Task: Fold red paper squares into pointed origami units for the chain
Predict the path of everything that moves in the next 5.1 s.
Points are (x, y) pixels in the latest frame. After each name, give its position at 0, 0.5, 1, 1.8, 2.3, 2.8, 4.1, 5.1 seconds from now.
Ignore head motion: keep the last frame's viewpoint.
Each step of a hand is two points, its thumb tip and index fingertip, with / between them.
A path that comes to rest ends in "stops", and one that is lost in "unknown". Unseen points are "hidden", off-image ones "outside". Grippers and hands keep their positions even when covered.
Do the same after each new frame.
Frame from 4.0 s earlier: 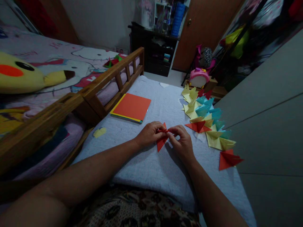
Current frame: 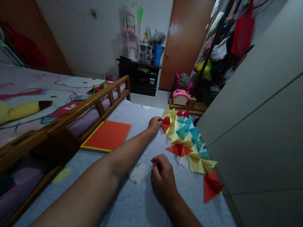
left hand: (162, 123)/(164, 122) (160, 124)/(161, 118) (166, 133)/(168, 131) (163, 129)/(166, 129) (139, 153)/(144, 153) (100, 138)/(100, 133) (101, 140)/(107, 134) (107, 142)/(110, 136)
right hand: (156, 166)/(151, 165) (155, 167)/(150, 165) (154, 168)/(149, 166) (153, 167)/(148, 166) (150, 166)/(147, 168) (130, 168)/(129, 159) (113, 152)/(111, 150) (117, 144)/(112, 144)

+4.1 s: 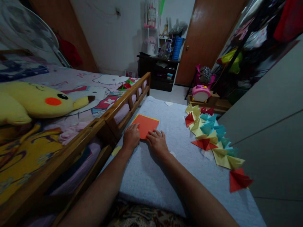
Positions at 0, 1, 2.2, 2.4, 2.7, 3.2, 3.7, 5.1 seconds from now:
red paper square: (145, 127) (147, 128) (173, 150) (174, 152) (173, 154) stops
left hand: (137, 129)/(140, 125) (146, 131)/(146, 126) (165, 158)/(166, 159) (163, 160)/(164, 163) (162, 162)/(163, 164) (161, 157)/(164, 146) (163, 159)/(165, 153) (165, 164)/(165, 156)
right hand: (147, 139)/(145, 138) (151, 133)/(147, 133) (183, 165)/(175, 160) (184, 166)/(178, 163) (182, 165)/(179, 166) (181, 157)/(181, 152) (181, 158)/(179, 158) (180, 157)/(177, 159)

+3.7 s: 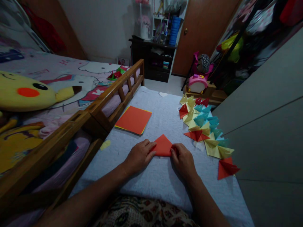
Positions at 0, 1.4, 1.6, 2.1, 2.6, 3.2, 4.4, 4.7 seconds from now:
red paper square: (163, 147) (163, 148) (163, 148) (163, 148) (163, 148) (164, 149) (166, 157) (166, 158)
left hand: (154, 151)/(157, 146) (157, 155)/(157, 148) (157, 155)/(156, 148) (157, 153)/(157, 151) (158, 145)/(159, 140) (162, 141)/(161, 141) (168, 147)/(163, 151) (168, 148)/(164, 151)

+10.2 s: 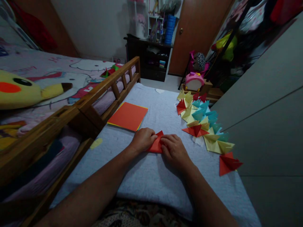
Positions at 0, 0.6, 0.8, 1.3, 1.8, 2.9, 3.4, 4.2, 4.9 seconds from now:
left hand: (156, 135)/(154, 141) (154, 136)/(154, 136) (153, 136)/(153, 134) (157, 155)/(159, 149) (138, 164)/(142, 154) (147, 165)/(149, 156) (147, 164)/(149, 156) (147, 165)/(150, 155) (138, 163)/(142, 157)
right hand: (163, 145)/(158, 144) (161, 147)/(157, 145) (161, 147)/(157, 145) (160, 147)/(157, 146) (161, 148)/(157, 145) (153, 148)/(156, 134) (171, 149)/(173, 132) (188, 150)/(187, 137) (149, 170)/(148, 153)

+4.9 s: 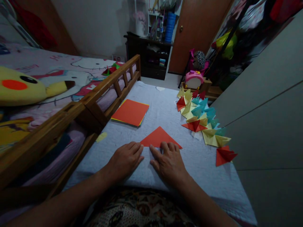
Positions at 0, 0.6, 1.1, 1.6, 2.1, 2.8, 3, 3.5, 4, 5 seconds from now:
red paper square: (160, 139) (160, 139) (159, 139) (160, 142) (157, 136) (161, 146) (162, 144) (160, 141) stops
left hand: (141, 155)/(144, 150) (140, 155)/(143, 149) (143, 148)/(144, 142) (142, 148)/(147, 144) (146, 138)/(146, 139) (155, 156)/(155, 159) (155, 153)/(155, 156) (154, 148)/(158, 137) (153, 141)/(157, 131) (160, 147)/(163, 140)
right hand: (151, 161)/(150, 146) (187, 157)/(183, 150) (171, 145)/(170, 133) (176, 145)/(172, 144) (172, 145)/(168, 143) (177, 150)/(170, 147) (175, 153)/(166, 147) (168, 146)/(166, 148) (167, 139)/(167, 138) (168, 138)/(165, 138)

